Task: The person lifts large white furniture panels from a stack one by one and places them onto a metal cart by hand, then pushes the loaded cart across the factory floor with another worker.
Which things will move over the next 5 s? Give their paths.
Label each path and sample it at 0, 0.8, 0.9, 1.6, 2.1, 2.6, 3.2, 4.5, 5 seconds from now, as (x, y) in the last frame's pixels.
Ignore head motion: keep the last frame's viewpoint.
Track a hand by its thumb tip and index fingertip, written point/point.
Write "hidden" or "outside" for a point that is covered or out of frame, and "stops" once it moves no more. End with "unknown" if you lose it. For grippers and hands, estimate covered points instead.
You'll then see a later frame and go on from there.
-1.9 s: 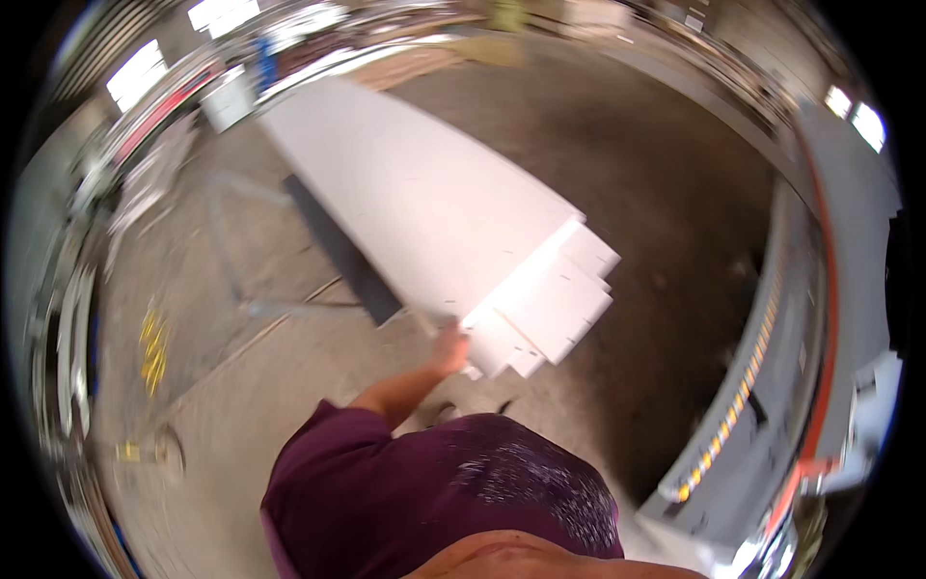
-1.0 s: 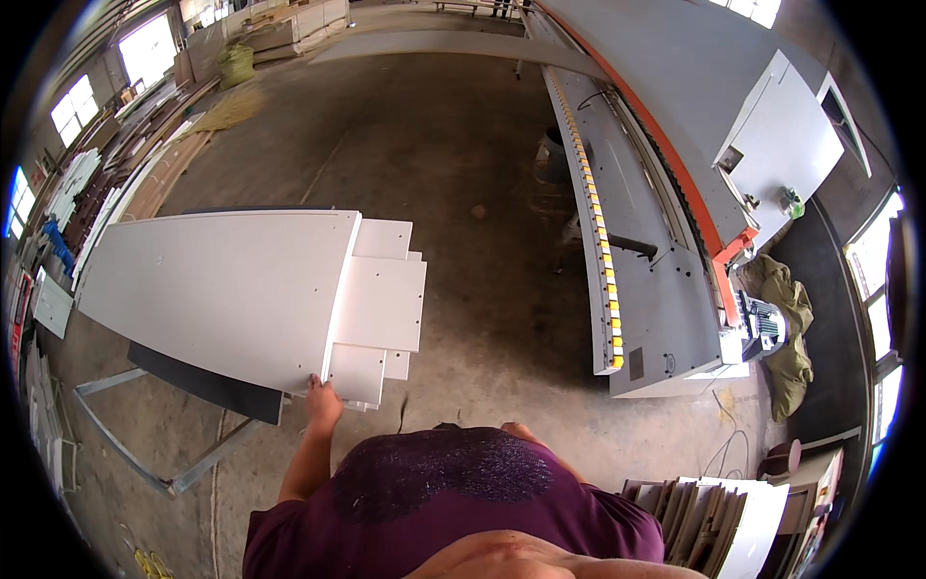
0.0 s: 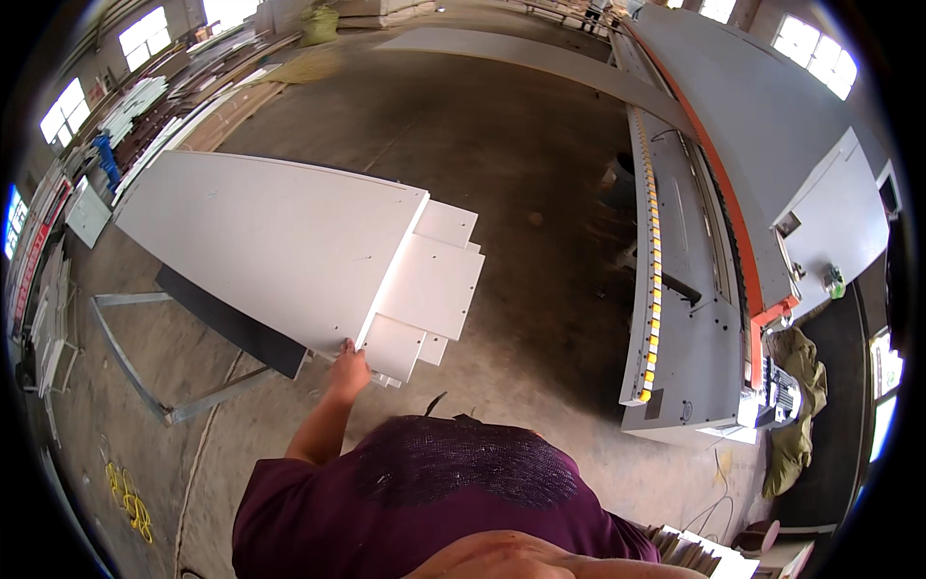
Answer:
large wide white panel: (543, 56) (543, 56) (543, 56) (543, 56) (543, 56) (543, 56) (543, 56) (416, 129) (438, 193)
left hand: (364, 364)/(358, 355) (366, 362)/(361, 355) (365, 362)/(360, 355) (363, 358)/(359, 349) (358, 358)/(353, 345) (356, 356)/(352, 342) (360, 339)/(352, 327) (356, 332)/(342, 329) (343, 297)/(347, 305)
right hand: (508, 446)/(507, 444) (509, 444)/(511, 446) (508, 444)/(510, 446) (506, 443)/(509, 447) (482, 443)/(482, 442) (482, 416)/(482, 420) (506, 239)/(498, 241) (461, 209)/(455, 207) (443, 311)/(431, 316)

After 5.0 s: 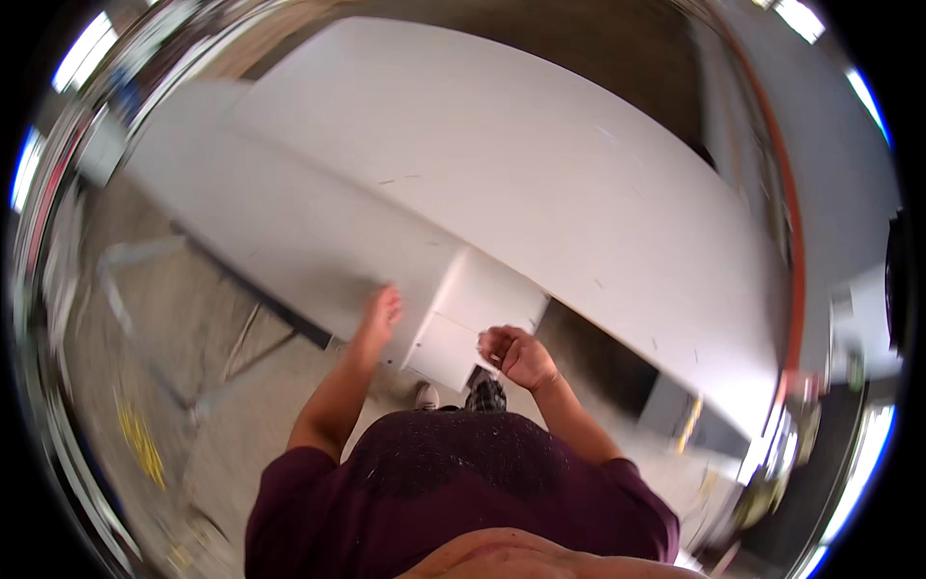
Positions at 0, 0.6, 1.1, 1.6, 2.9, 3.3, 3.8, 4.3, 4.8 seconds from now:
large wide white panel: (521, 181) (585, 267) (511, 284) (446, 296) (612, 416) (540, 408) (380, 359) (247, 266) (292, 247)
left hand: (387, 284)/(391, 290) (371, 270)/(385, 269) (368, 323)/(384, 315) (329, 368)/(354, 357) (366, 441)/(380, 421) (346, 424)/(360, 406) (249, 348)/(269, 347) (218, 300)/(207, 311) (314, 358)/(290, 362)
right hand: (510, 326)/(497, 331) (710, 455)/(695, 449) (698, 442)/(686, 438) (679, 455)/(667, 452) (730, 474)/(720, 482) (723, 476)/(721, 478) (694, 457)/(698, 461) (584, 393)/(594, 402) (516, 339)/(536, 321)

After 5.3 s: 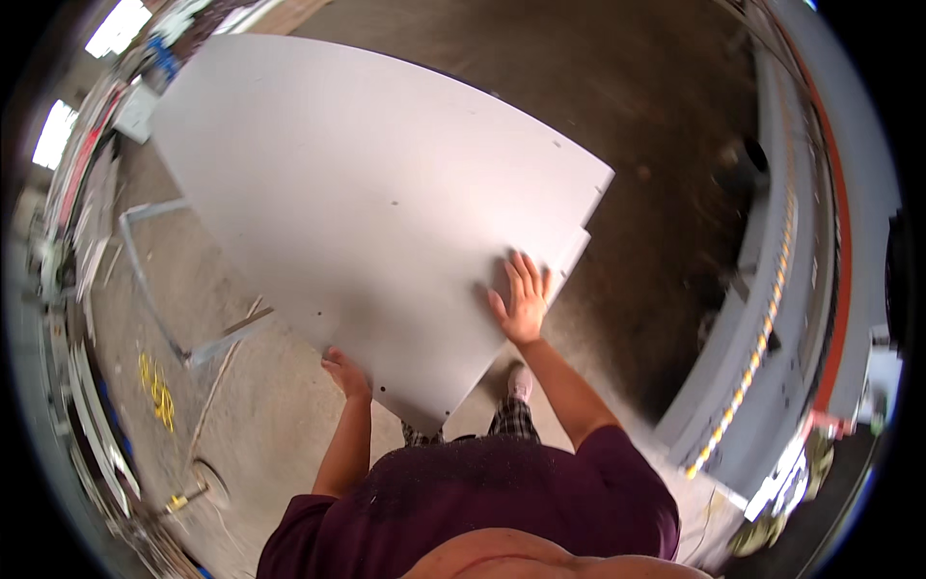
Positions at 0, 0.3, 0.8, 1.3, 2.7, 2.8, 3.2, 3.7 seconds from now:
large wide white panel: (354, 188) (348, 174) (311, 173) (326, 172) stops
left hand: (333, 351)/(324, 356) (319, 333)/(311, 341) (319, 312)/(327, 313) (348, 342)/(321, 329) unknown
right hand: (492, 294)/(508, 264) (468, 281)/(484, 253) (461, 271)/(473, 239) (526, 416)/(539, 398) (568, 453)/(568, 449) (567, 453)/(567, 448) (552, 462)/(552, 456) (557, 451)/(559, 448)

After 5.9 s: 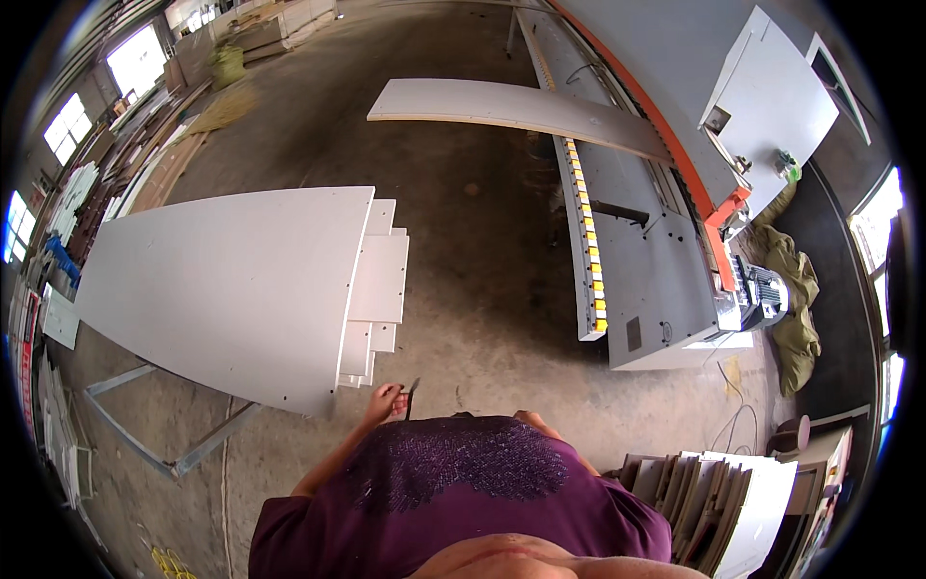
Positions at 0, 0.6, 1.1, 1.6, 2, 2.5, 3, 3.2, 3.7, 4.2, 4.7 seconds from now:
short white panels with round stickers: (528, 109) (528, 109) (528, 109) (631, 207) (622, 242) (573, 270) (318, 321) (229, 311) (163, 331) (169, 302) (175, 316)
left hand: (397, 386)/(402, 387) (395, 345)/(399, 348) (395, 277)/(401, 284) (437, 220)/(443, 231) (424, 256)/(431, 259) (323, 343)/(337, 342) (366, 381)/(370, 370) (358, 367)/(359, 362) (238, 364)/(219, 374) (241, 372)/(235, 363) (273, 349)/(263, 334)
right hand: (508, 422)/(514, 426) (516, 421)/(520, 429) (526, 424)/(526, 425) (557, 449)/(558, 445) (644, 359)/(648, 359) (690, 329)/(702, 336) (608, 309)/(611, 322) (501, 304)/(511, 321) (318, 311)/(322, 318) (497, 405)/(496, 399) (549, 427)/(550, 429)

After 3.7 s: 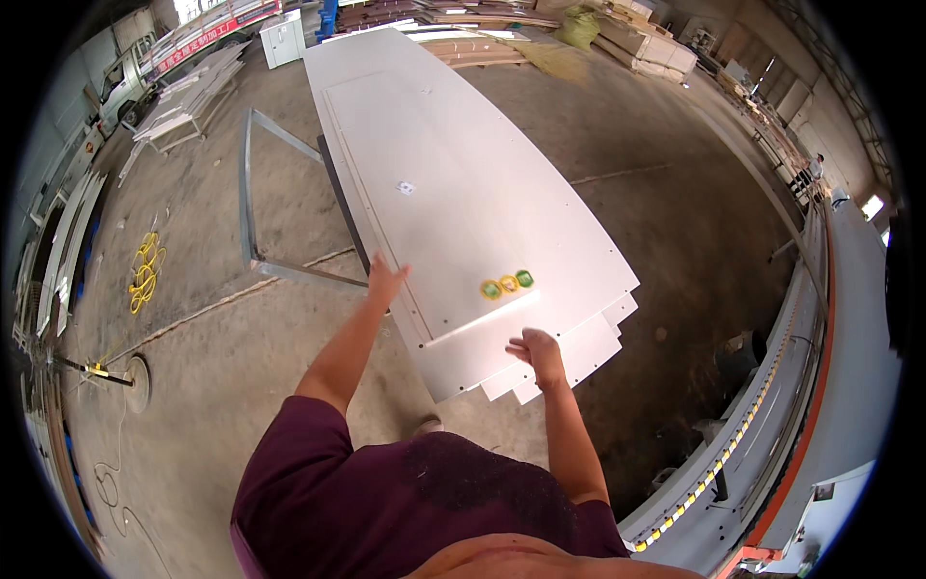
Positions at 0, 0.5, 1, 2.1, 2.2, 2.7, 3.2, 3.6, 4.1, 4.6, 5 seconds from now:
short white panels with round stickers: (409, 195) (424, 175) (408, 177) stops
left hand: (413, 270)/(388, 253) (404, 273)/(407, 261) (453, 298)/(461, 280) (451, 432)/(447, 425) (450, 430)/(445, 423) (452, 440)/(445, 432) (458, 436)/(447, 430) (458, 441)/(448, 439) (471, 447)/(472, 440) (493, 432)/(492, 435) (510, 402)/(513, 411)
right hand: (531, 335)/(522, 337) (519, 505)/(523, 501) (520, 552)/(518, 553) (515, 525)/(511, 529) (518, 523)/(512, 527) (513, 531)/(509, 535) (516, 521)/(510, 526) (509, 519)/(507, 522) (507, 520)/(506, 523) stops

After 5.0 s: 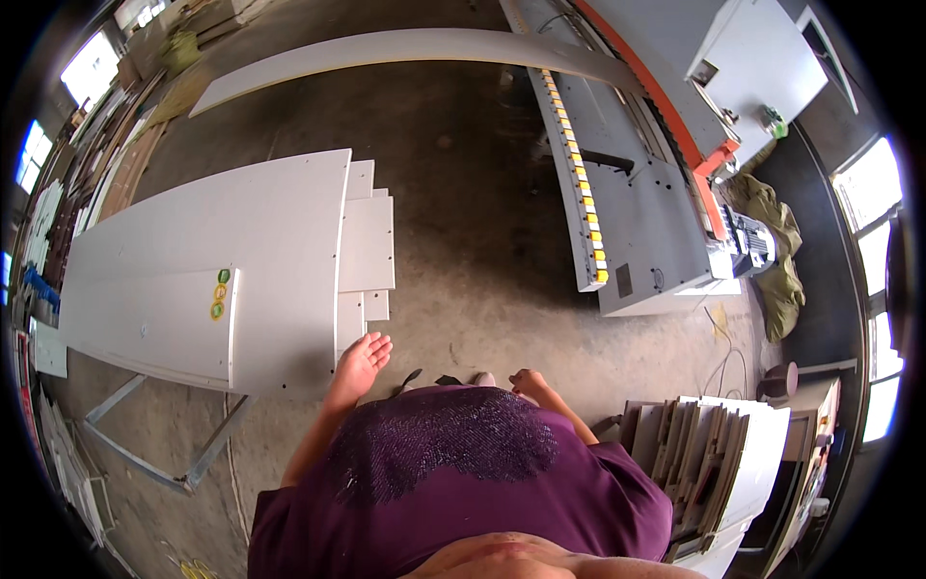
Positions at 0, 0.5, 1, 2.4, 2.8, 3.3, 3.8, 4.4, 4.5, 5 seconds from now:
long narrow white panel: (427, 45) (427, 45) (427, 45) (524, 169) (456, 211) (502, 206) (498, 206) (356, 183) (325, 182) (228, 211)
left hand: (365, 336)/(380, 335) (354, 268)/(368, 266) (393, 230)/(401, 231) (315, 236)/(323, 236) (261, 278)/(269, 281) (296, 272)/(304, 280) (343, 282)/(352, 281) (363, 232)/(358, 234) (340, 226)/(336, 230) (330, 303)/(326, 306)
right hand: (509, 379)/(513, 386) (548, 386)/(551, 383) (585, 329)/(588, 326) (633, 224)/(658, 221) (572, 242)/(605, 232) (684, 241)/(687, 249) (675, 237)/(670, 240) (602, 207)/(607, 221) (562, 198)/(570, 209) (406, 226)/(413, 224)

